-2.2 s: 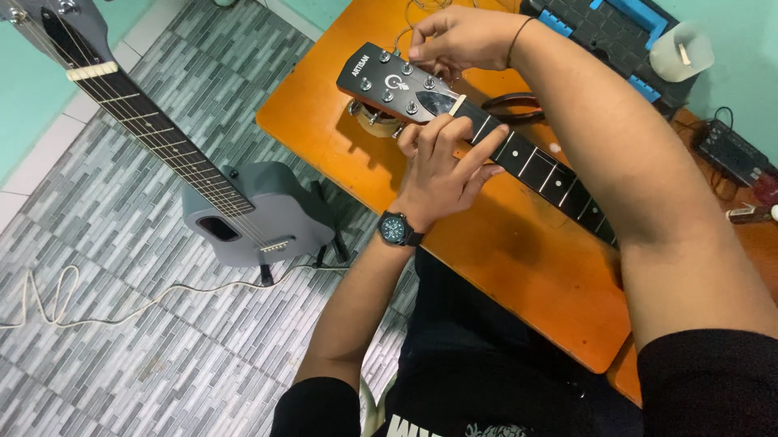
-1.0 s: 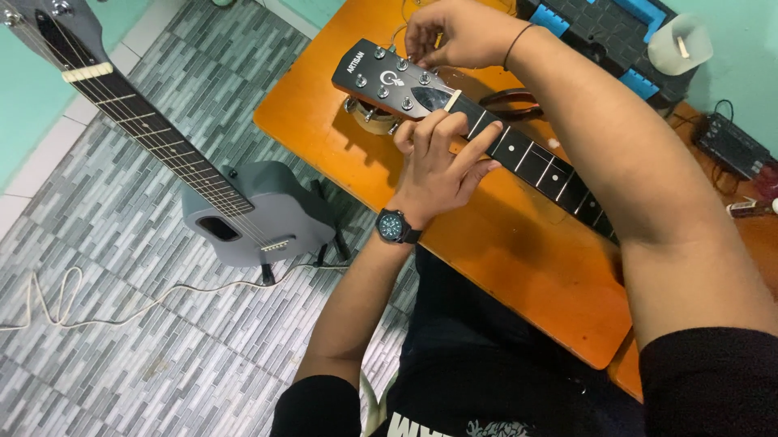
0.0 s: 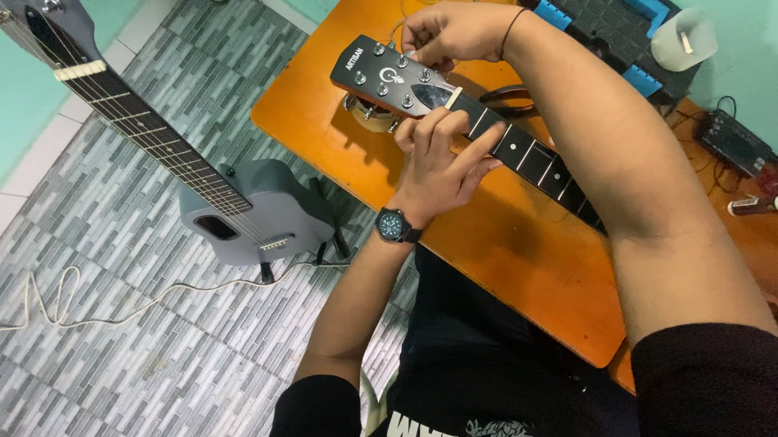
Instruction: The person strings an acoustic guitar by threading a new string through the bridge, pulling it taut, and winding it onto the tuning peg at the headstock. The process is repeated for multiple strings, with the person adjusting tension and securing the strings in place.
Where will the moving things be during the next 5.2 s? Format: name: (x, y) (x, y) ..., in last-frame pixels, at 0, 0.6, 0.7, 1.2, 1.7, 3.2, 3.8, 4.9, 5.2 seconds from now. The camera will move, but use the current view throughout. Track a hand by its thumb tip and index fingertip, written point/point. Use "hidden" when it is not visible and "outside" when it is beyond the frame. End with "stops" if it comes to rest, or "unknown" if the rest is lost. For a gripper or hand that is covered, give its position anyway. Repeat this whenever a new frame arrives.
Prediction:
coiled guitar string: hidden hidden hidden hidden hidden (454, 44) (516, 7) outside outside
left hand: (493, 157)/(495, 133) (494, 157)/(501, 122) (494, 157)/(498, 130) (494, 158)/(501, 125) (494, 159)/(499, 128) (487, 157)/(483, 151) (478, 148)/(472, 146) (763, 365)/(763, 352) (756, 353)/(754, 342)
right hand: (412, 59)/(412, 59) (416, 60)/(413, 55) (417, 61)/(420, 56) (403, 56)/(428, 66) (415, 60)/(414, 57) (467, 55)/(474, 50) (513, 40)/(520, 42) outside outside/(777, 380)

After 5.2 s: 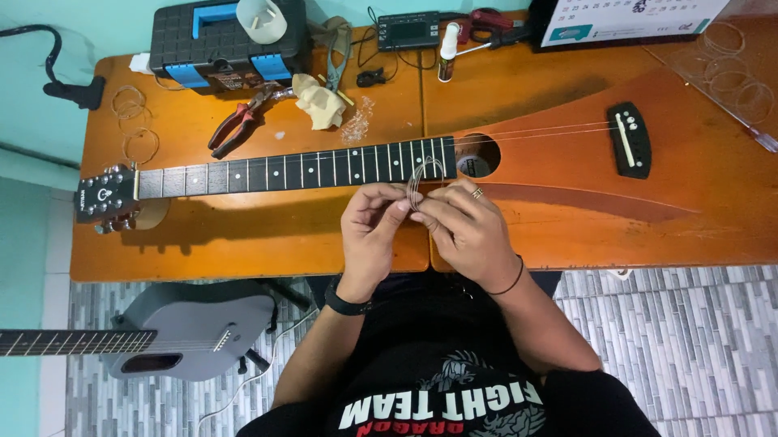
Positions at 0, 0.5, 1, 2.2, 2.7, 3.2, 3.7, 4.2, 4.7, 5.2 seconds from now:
coiled guitar string: (424, 182) (421, 195) (429, 213) (411, 212) (404, 210) (395, 204) (401, 204) (403, 200) (417, 206) (421, 221)
left hand: (407, 199)/(404, 192) (398, 199)/(395, 184) (402, 209)/(406, 196) (398, 207)/(395, 189) (402, 212)/(395, 179) (372, 200)/(381, 179) (375, 201)/(383, 174) (392, 219)/(386, 179) (401, 222)/(391, 189) (405, 215)/(404, 202)
right hand: (418, 204)/(416, 211) (441, 192)/(448, 157) (450, 186)/(447, 185) (447, 195)/(445, 193) (444, 193)/(446, 185) (421, 207)/(424, 198) (434, 203)/(433, 216) (414, 224)/(425, 201) (432, 223)/(432, 222) (440, 212)/(440, 201)

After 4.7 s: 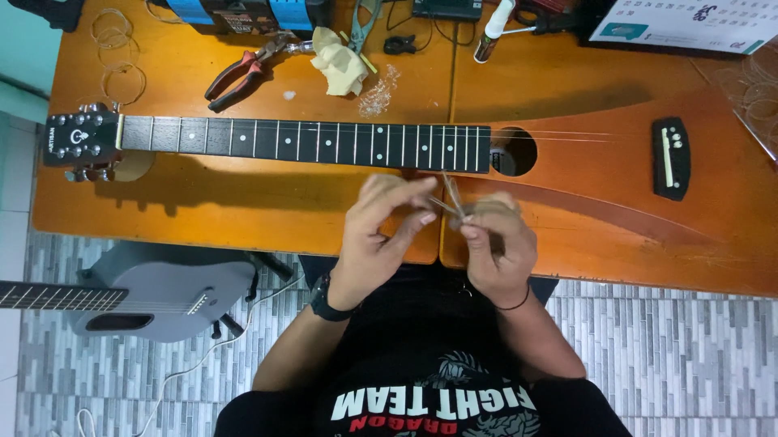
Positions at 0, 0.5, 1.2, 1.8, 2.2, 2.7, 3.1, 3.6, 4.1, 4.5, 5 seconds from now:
coiled guitar string: (450, 202) (453, 219) (452, 222) (449, 213) (441, 212) (437, 203) (434, 206) (411, 196) (397, 193) (431, 184) (443, 205)
left hand: (430, 217)/(427, 179) (439, 211)/(442, 197) (432, 203)/(441, 211) (431, 210)/(438, 197) (424, 196)/(432, 190) (421, 187)/(427, 185) (411, 187)/(421, 184) (396, 194)/(401, 173) (380, 210)/(393, 148) (355, 184)/(361, 144) (300, 156)/(305, 92)
right hand: (462, 221)/(461, 220) (472, 210)/(474, 198) (471, 202)/(457, 209) (476, 192)/(462, 200) (463, 193)/(467, 181) (440, 218)/(442, 202) (478, 195)/(473, 191) (445, 208)/(442, 179) (480, 188)/(482, 169) (542, 184)/(560, 161) (600, 178)/(610, 161)

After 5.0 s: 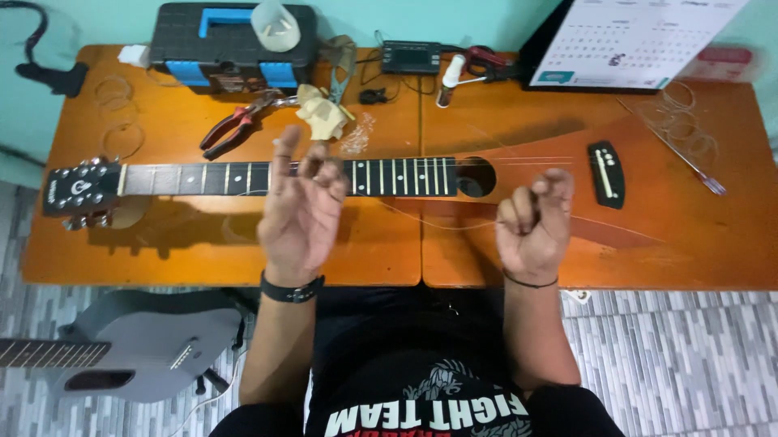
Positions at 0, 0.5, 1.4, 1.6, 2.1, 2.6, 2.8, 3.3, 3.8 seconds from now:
coiled guitar string: (419, 218) (428, 235) (396, 259) (381, 225) (462, 203) (333, 180) (289, 253) (217, 176) (219, 169)
left hand: (293, 181)/(295, 129) (291, 154)/(298, 130) (367, 172)/(364, 170) (311, 159)/(300, 166) (231, 148)/(213, 160) (336, 190)/(330, 164) (277, 168)/(285, 157) (190, 166)/(218, 169) (204, 180)/(212, 172)
right hand: (549, 189)/(555, 174) (564, 187)/(567, 168) (412, 329)/(383, 308) (485, 271)/(465, 274) (531, 226)/(524, 220) (339, 182)/(328, 184) (295, 190)/(297, 194) (272, 14)/(283, 24) (284, 24)/(298, 32)

